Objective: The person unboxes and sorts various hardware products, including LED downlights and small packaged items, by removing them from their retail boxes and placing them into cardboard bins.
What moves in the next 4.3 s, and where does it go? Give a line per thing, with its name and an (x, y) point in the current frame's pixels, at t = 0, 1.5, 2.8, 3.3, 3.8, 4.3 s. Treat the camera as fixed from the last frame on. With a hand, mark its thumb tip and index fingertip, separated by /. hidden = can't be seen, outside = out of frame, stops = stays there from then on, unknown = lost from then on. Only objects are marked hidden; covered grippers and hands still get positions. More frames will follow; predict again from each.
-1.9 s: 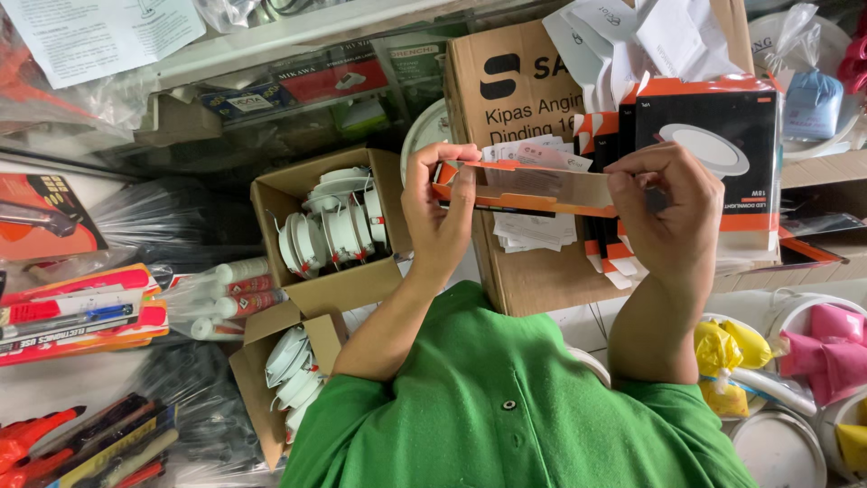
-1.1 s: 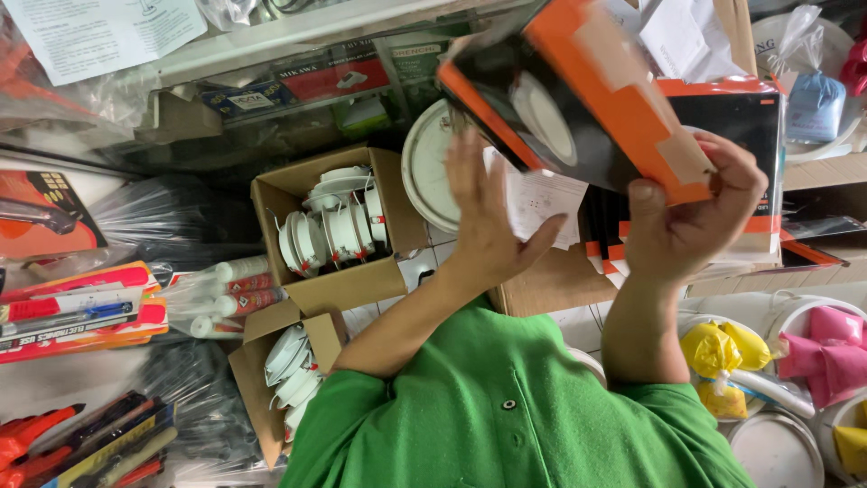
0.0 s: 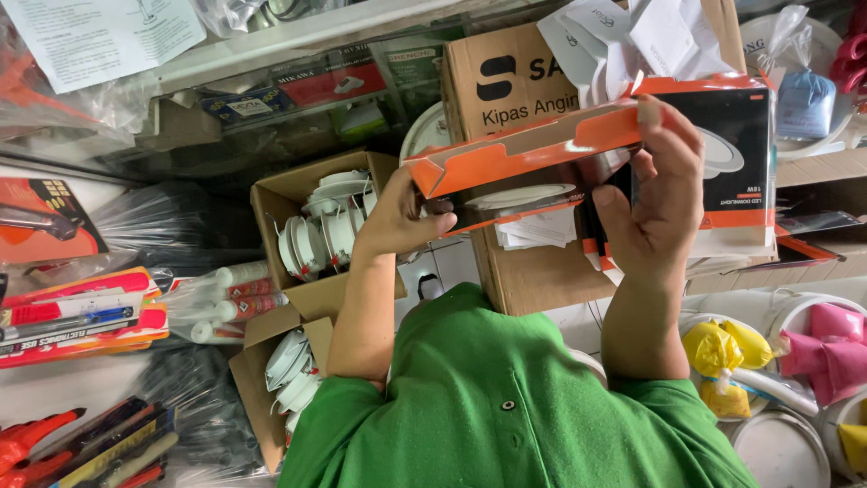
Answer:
black and orange LED downlight retail box: (526, 165) (558, 170) (554, 164) (556, 172) (555, 172) (546, 170)
left hand: (451, 220)/(442, 157) (470, 207)/(479, 177) (471, 176)/(477, 147) (471, 200)/(480, 177) (465, 197)/(460, 194) (464, 178)/(475, 151)
right hand: (603, 188)/(649, 129) (612, 178)/(649, 164) (606, 174)/(642, 164) (604, 182)/(640, 166) (607, 183)/(640, 172) (606, 182)/(633, 169)

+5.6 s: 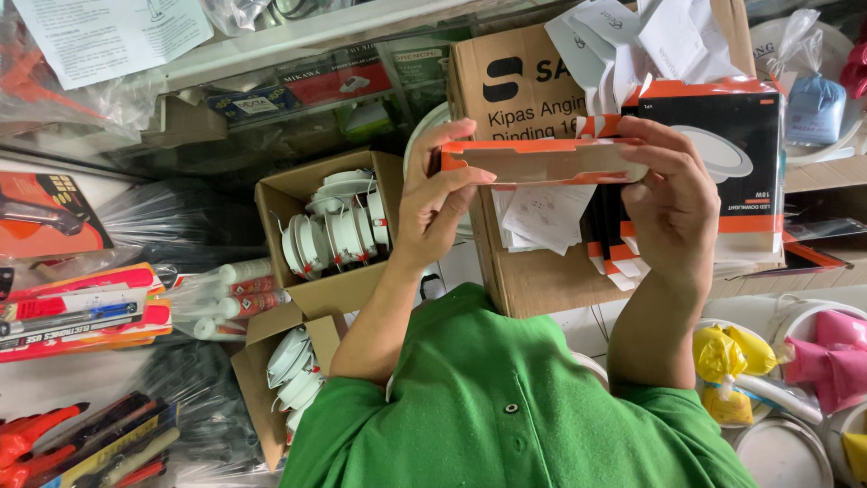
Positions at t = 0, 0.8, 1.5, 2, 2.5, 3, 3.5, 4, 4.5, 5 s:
black and orange LED downlight retail box: (542, 163) (536, 168) (541, 180) (549, 195) (553, 199) (555, 205) (548, 213) (551, 203) stops
left hand: (477, 187)/(490, 180) (469, 191)/(479, 189) (475, 203)/(484, 204) (484, 218)/(495, 217) (463, 184)/(482, 177) (470, 194)/(482, 184) (483, 194)/(482, 186) (482, 183)/(486, 157) (480, 181)/(481, 154) (480, 183)/(484, 165)
right hand: (632, 177)/(626, 151) (628, 148)/(623, 145) (621, 178)/(619, 161) (617, 186)/(627, 177) (633, 209)/(624, 191) (625, 222)/(629, 202) (614, 223)/(616, 207) (630, 233)/(623, 207) (633, 218)/(612, 196) (610, 215)/(613, 199)

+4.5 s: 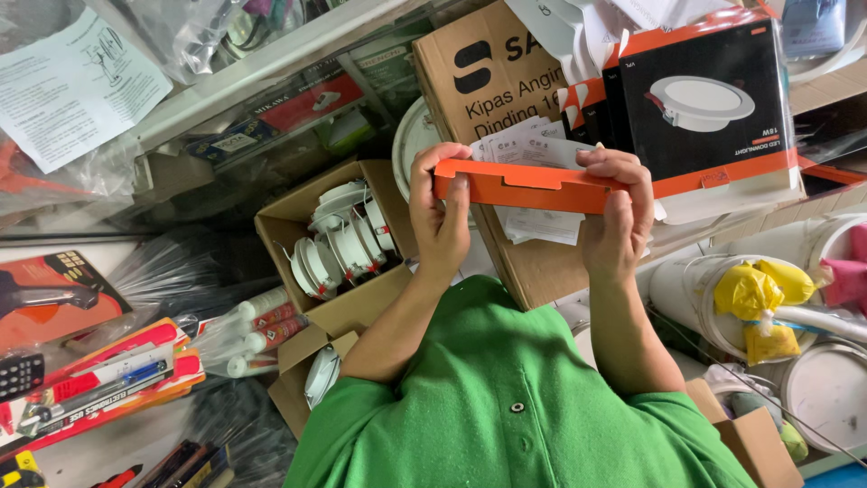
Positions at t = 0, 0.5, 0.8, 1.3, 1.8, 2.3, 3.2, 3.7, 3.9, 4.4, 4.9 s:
left hand: (461, 175)/(458, 150) (461, 178)/(463, 160) (462, 179)/(464, 151) (457, 197)/(471, 161) (452, 195)/(468, 162) (450, 193)/(467, 164) (461, 203)/(479, 174) (462, 204)/(480, 177) (461, 203)/(479, 175) (465, 206)/(481, 179) (461, 200)/(482, 179)
right hand: (618, 190)/(596, 172) (597, 191)/(598, 174) (593, 188)/(598, 169) (603, 194)/(601, 171) (604, 203)/(595, 179) (601, 201)/(603, 177) (616, 191)/(605, 171) (614, 194)/(599, 165) (611, 196)/(598, 168) (545, 193)/(549, 174) (647, 184)/(635, 141)

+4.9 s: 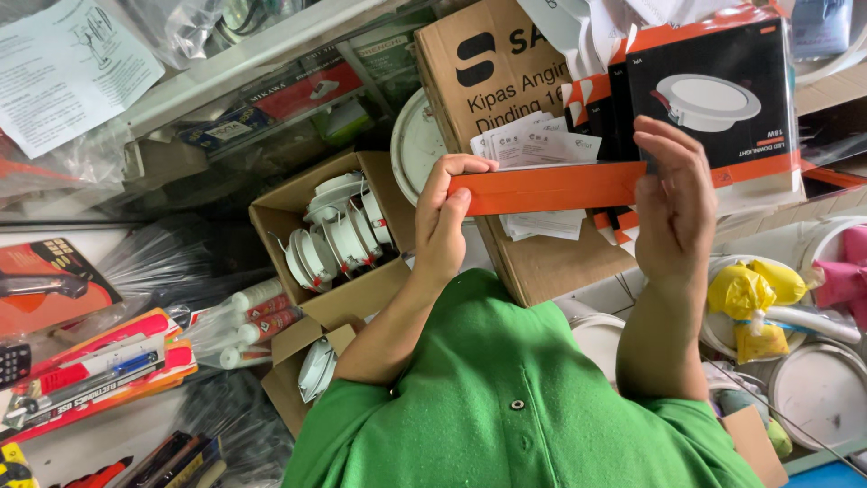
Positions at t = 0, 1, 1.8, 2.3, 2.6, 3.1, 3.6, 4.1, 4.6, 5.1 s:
black and orange LED downlight retail box: (545, 188) (552, 178) (617, 97) (532, 102) (449, 108) (439, 116) (439, 104) (527, 133) (547, 166) (544, 165)
white instruction leaflet: (546, 156) (546, 156) (546, 156) (546, 156) (546, 156) (527, 191) (575, 148) (523, 251) (506, 230) (588, 177)
left hand: (462, 194)/(483, 173) (468, 180)/(483, 135) (454, 166)/(416, 106) (462, 174)/(420, 135) (407, 162)/(378, 139) (401, 168)/(372, 141) (410, 165)/(377, 138) (468, 184)/(447, 147) (500, 219)/(479, 173) (490, 211)/(466, 164)
right hand: (653, 179)/(643, 135) (588, 200)/(645, 129) (700, 181)/(794, 149) (560, 193)/(559, 155) (567, 180)/(580, 142) (568, 144)/(559, 139) (663, 167)/(649, 139) (596, 215)/(595, 196) (572, 184)/(580, 181) (657, 164)/(661, 159)

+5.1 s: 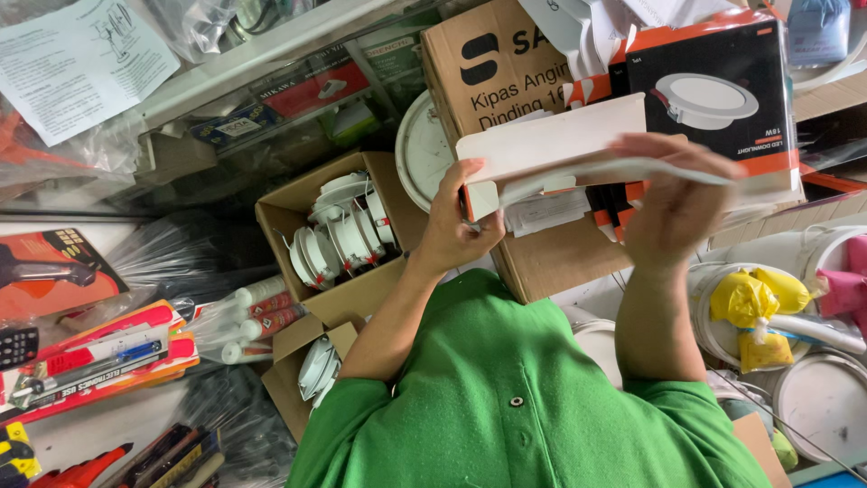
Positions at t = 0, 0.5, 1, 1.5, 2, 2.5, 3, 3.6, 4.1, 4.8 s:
black and orange LED downlight retail box: (553, 165) (561, 170) (560, 174) (564, 176) (582, 153) (455, 156) (295, 223) (302, 218) (310, 206) (313, 205)
white instruction leaflet: (616, 171) (681, 202) (553, 198) (530, 204) hidden hidden hidden hidden hidden hidden
round white LED downlight: hidden hidden hidden hidden hidden hidden hidden (351, 150) (343, 153) (311, 135)
left hand: (498, 211)/(476, 163) (503, 220)/(477, 165) (506, 226)/(484, 171) (510, 223)/(484, 167) (522, 200)/(531, 179) (414, 220)/(422, 214) (312, 266)/(311, 260) (314, 250)/(312, 247) (323, 241)/(310, 231) (318, 238)/(313, 235)
right hand: (669, 164)/(673, 159) (752, 172)/(747, 169) (589, 199)/(581, 180) (569, 224)/(566, 208) (578, 199)/(576, 190) (475, 188)/(461, 175) (399, 214)/(385, 196) (381, 161)/(369, 154) (365, 148)/(365, 146) (353, 127)/(359, 122)

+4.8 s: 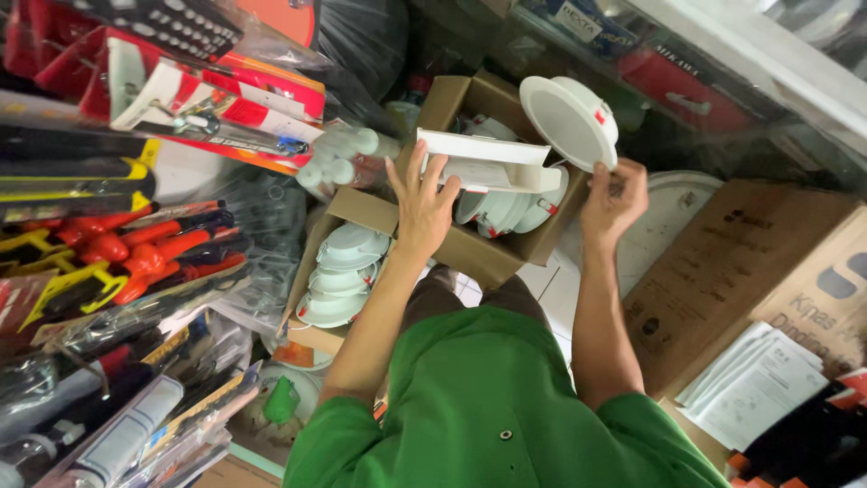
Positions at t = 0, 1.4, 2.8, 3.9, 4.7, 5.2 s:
black and orange LED downlight retail box: (485, 164) (527, 203) stops
round white LED downlight: (569, 123) (523, 236) (517, 213) (519, 218) (520, 210) (516, 209)
left hand: (450, 189)/(452, 185) (480, 222)/(490, 211) (482, 222)/(494, 211) (495, 226)/(501, 216) (488, 219)/(494, 211) (498, 240)/(459, 204)
right hand: (598, 164)/(606, 168) (559, 252)/(570, 252) (605, 243)/(594, 226) (565, 240)/(561, 233) (572, 228)/(584, 213) (572, 223)/(578, 207)

